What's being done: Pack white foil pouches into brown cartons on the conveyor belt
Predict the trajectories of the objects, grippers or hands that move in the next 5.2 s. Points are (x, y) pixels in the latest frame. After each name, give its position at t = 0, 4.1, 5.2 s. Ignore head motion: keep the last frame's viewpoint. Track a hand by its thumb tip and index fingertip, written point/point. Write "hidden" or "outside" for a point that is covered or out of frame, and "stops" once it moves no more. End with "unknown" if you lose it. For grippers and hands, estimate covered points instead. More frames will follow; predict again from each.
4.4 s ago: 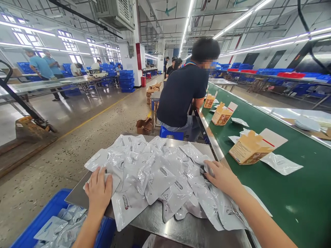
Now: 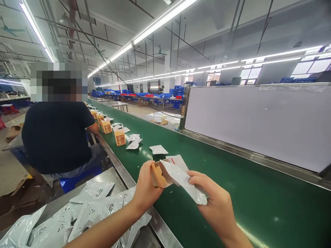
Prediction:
brown carton: (107, 127) (107, 127) (187, 177)
white foil pouch: hidden (161, 160) (195, 170)
right hand: (198, 186)/(191, 185) (167, 172)/(164, 174) (202, 180)/(189, 172)

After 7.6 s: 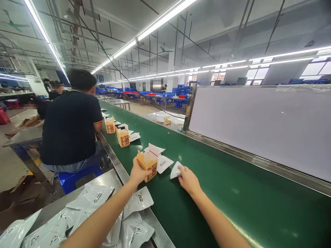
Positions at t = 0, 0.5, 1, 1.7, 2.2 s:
brown carton: (148, 165) (185, 197) (206, 228) outside hidden
left hand: (151, 171)/(140, 156) (170, 190)/(164, 169) (174, 200)/(178, 181) outside/(248, 222) (132, 153)/(117, 144)
right hand: (180, 175)/(179, 167) (211, 196)/(206, 186) (212, 212)/(202, 218) outside (229, 226)/(225, 214)

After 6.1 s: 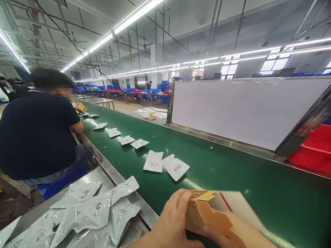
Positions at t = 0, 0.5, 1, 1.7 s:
brown carton: (215, 217) (256, 218) hidden hidden
white foil pouch: (154, 161) (159, 164) (162, 173) (143, 148)
white foil pouch: (176, 167) (176, 167) (184, 153) (153, 159)
white foil pouch: (140, 143) (140, 143) (140, 143) (142, 156)
white foil pouch: (126, 140) (126, 140) (126, 140) (134, 144)
left hand: (198, 243)/(194, 196) (168, 179)/(165, 160) (162, 172)/(164, 167) (145, 155)/(142, 146)
right hand: (207, 224)/(201, 221) (213, 188)/(206, 172) (186, 157)/(191, 155) (150, 164)/(151, 157)

